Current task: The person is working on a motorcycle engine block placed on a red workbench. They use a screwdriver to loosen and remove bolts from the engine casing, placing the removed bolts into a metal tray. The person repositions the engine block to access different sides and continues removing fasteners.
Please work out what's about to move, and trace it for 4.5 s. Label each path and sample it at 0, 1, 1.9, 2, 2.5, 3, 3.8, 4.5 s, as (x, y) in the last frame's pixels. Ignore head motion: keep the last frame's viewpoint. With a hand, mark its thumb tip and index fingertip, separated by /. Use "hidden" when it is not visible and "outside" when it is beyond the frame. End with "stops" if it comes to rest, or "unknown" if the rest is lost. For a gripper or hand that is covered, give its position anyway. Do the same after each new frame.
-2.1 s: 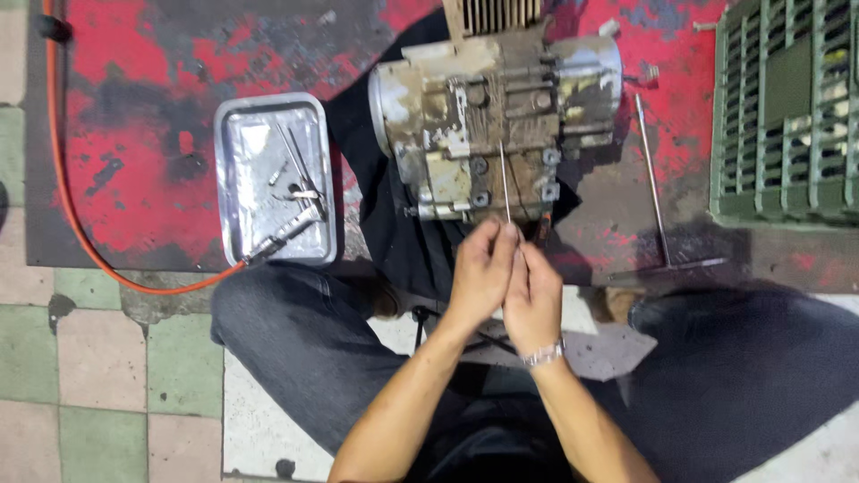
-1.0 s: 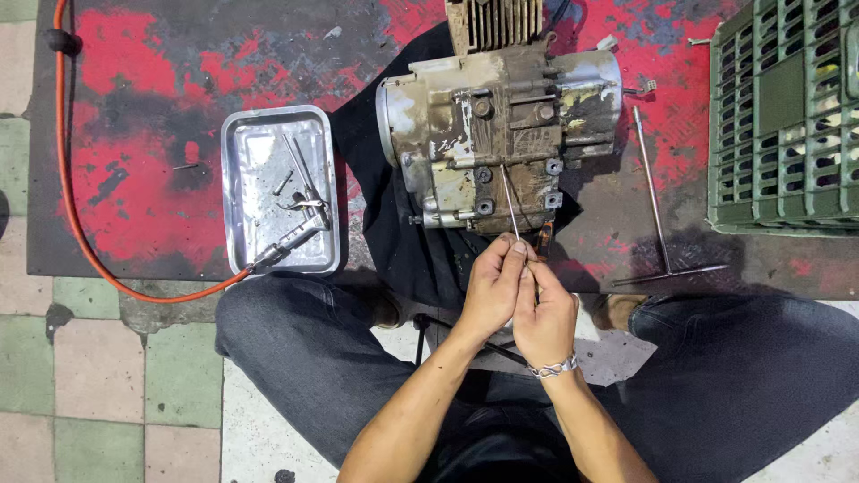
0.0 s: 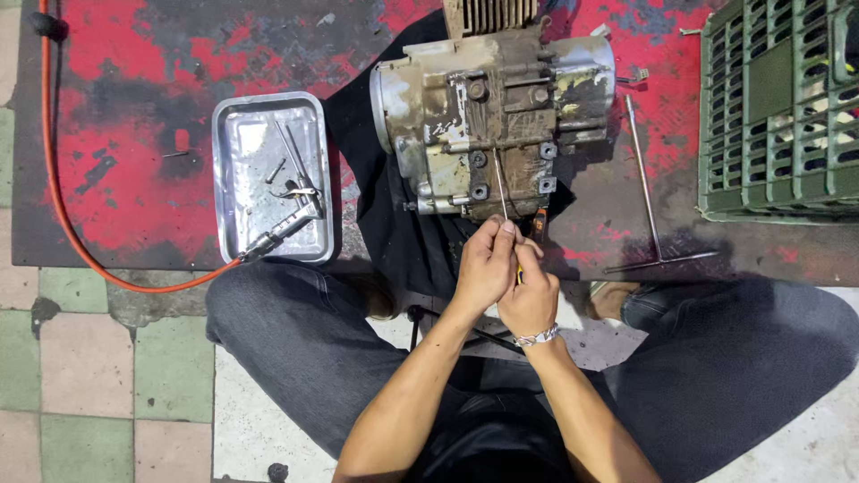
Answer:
long screwdriver with yellow and blue handle: (507, 223) (506, 230) (481, 220) (478, 224) (413, 191) (411, 187) (402, 218) (435, 268)
left hand: (511, 220)/(517, 239) (508, 233)/(518, 249) (481, 220)/(486, 239) (479, 222)/(479, 228) (401, 204)/(404, 193) (414, 189)/(406, 196) (413, 216)/(397, 229) (438, 266)/(433, 278)
right hand: (504, 257)/(510, 239) (513, 261)/(510, 248) (494, 257)/(485, 263) (481, 258)/(470, 254) (412, 265)/(402, 264) (481, 257)/(472, 251) (468, 269)/(462, 262) (469, 258)/(457, 256)

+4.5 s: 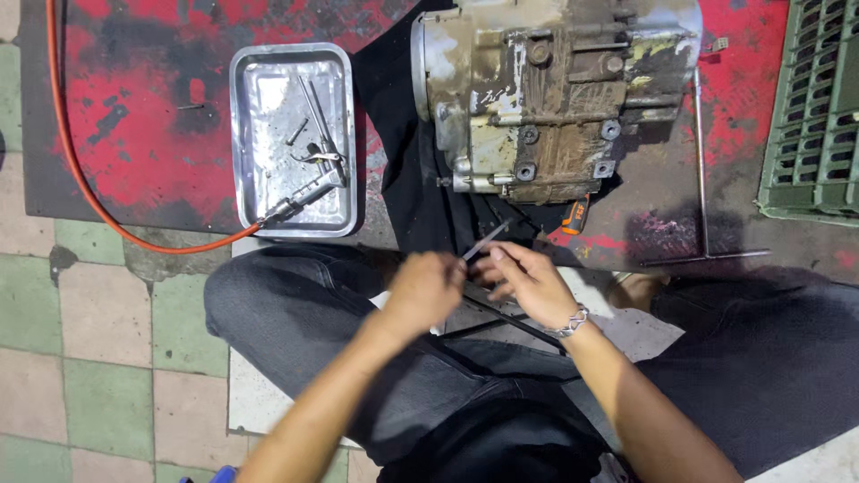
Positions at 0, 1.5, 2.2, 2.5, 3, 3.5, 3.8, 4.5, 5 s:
long screwdriver with yellow and blue handle: (459, 263) (496, 250) (495, 242) (496, 259) (497, 252) (505, 252) (512, 263) (530, 260) (524, 254)
left hand: (463, 261)/(455, 273) (497, 273)/(500, 281) (497, 269)/(497, 274) (499, 283)/(501, 287) (496, 274)/(493, 266) (503, 275)/(503, 283) (510, 282)/(512, 301) (534, 280)/(539, 282) (526, 280)/(522, 280)
right hand: (496, 253)/(481, 248) (496, 220)/(487, 233) (503, 210)/(493, 223) (498, 223)/(488, 236) (509, 214)/(497, 223) (515, 219)/(505, 230) (519, 227)/(509, 238) (539, 219)/(530, 231) (533, 215)/(521, 223)

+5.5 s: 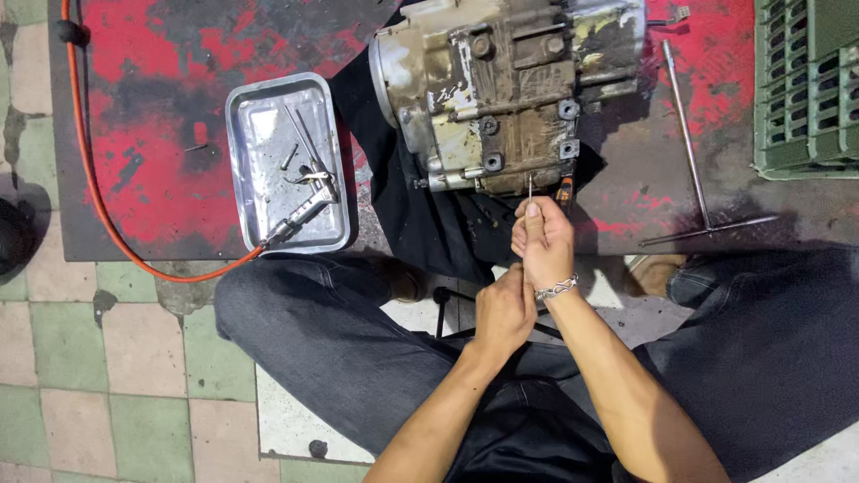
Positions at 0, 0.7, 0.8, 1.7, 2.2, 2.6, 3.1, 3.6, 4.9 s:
long screwdriver with yellow and blue handle: (525, 246) (539, 234) (525, 239) (523, 246) (522, 245) (522, 250) (521, 246) (525, 242) (529, 239)
left hand: (529, 276)/(526, 274) (530, 267)/(530, 254) (524, 267)/(526, 260) (529, 273)/(527, 268) (530, 271)/(528, 269) (528, 277)/(530, 264) stops
right hand: (528, 204)/(517, 215) (545, 198)/(534, 201) (529, 197)/(519, 202) (524, 203)/(514, 211) (525, 202)/(515, 209) (521, 210)/(515, 214) (526, 206)/(518, 209) (526, 203)/(519, 205) (533, 193)/(522, 203)

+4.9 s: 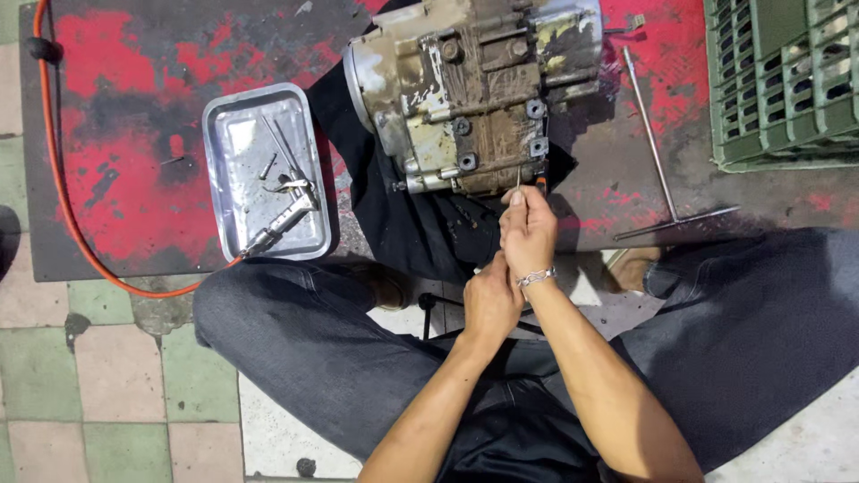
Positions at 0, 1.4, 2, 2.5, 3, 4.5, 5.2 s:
long screwdriver with yellow and blue handle: (511, 237) (522, 242) (525, 246) (546, 246) (534, 220) (545, 220) (539, 217)
left hand: (516, 267)/(511, 259) (524, 266)/(524, 265) (528, 261)/(533, 258) (530, 221)/(544, 238) (514, 199)/(526, 213) (530, 201)/(541, 219) (526, 197)/(540, 209)
right hand: (514, 193)/(504, 203) (530, 194)/(519, 204) (534, 286)/(540, 256) (555, 269)/(562, 260) (548, 240)/(553, 227) (561, 240)/(566, 229) (549, 241)/(556, 227)

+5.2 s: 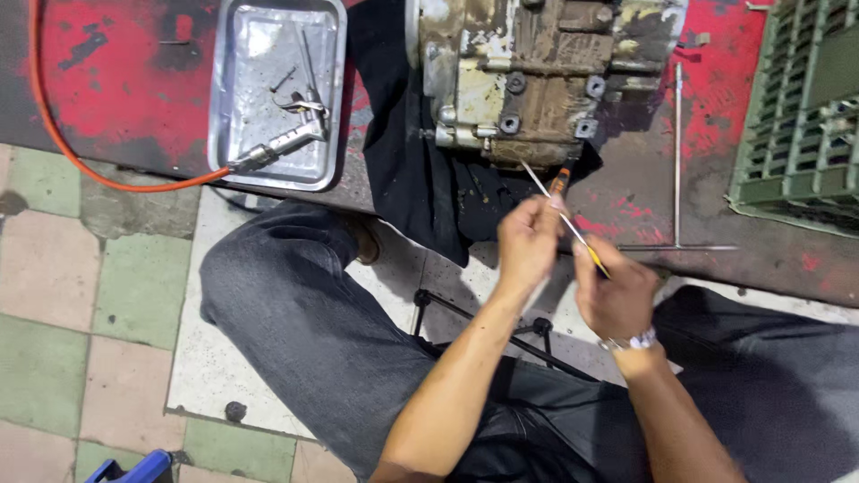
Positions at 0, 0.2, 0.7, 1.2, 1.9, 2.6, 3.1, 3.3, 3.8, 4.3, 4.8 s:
long screwdriver with yellow and blue handle: (568, 221) (569, 218) (561, 215) (564, 218) (555, 217) (553, 218) (551, 219) (552, 220) (550, 221) (540, 232) (517, 229)
left hand: (557, 199)/(566, 215) (560, 197)/(566, 217) (550, 193)/(556, 209) (555, 193)/(559, 209) (546, 191)/(551, 206) (554, 198)/(552, 210) (552, 196)/(550, 213) (551, 198)/(549, 213) (548, 198)/(548, 217) (543, 213)/(536, 224) (529, 209)/(521, 219)
right hand: (576, 247)/(587, 235) (583, 242)/(589, 238) (575, 242)/(575, 236) (578, 241)/(580, 235) (567, 239)/(569, 233) (560, 251)/(545, 257) (558, 250)/(552, 251) (559, 251)/(554, 252) (558, 251)/(553, 249) (546, 263)/(529, 268) (506, 261)/(504, 243)

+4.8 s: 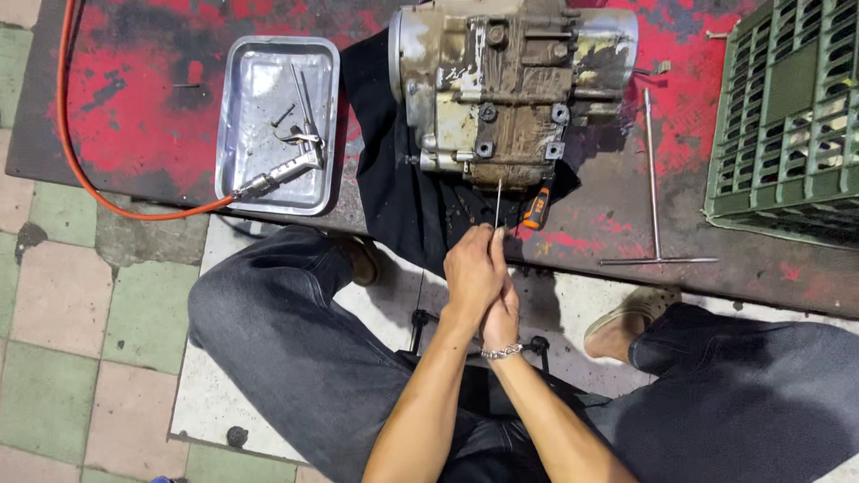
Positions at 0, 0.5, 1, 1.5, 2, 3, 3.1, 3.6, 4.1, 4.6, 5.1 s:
long screwdriver with yellow and blue handle: (494, 248) (503, 237) (511, 247) (522, 241) (518, 237) (521, 237) (520, 236) (519, 236) (521, 236) (520, 233) (532, 239)
left hand: (500, 228)/(494, 238) (503, 220)/(498, 233) (507, 224)/(506, 241) (514, 216)/(519, 234) (508, 210)/(512, 226) (513, 213)/(518, 230) (511, 214)/(518, 230) (512, 213)/(519, 232) (512, 213)/(520, 230) (514, 214)/(520, 231) (524, 217)/(529, 237)
right hand: (488, 279)/(486, 263) (499, 273)/(495, 266) (515, 276)/(514, 269) (529, 261)/(535, 255) (524, 255)/(528, 250) (528, 257)/(532, 256) (528, 260)/(533, 258) (526, 257)/(531, 253) (528, 257)/(533, 255) (529, 255)/(532, 253) (540, 264)/(544, 261)

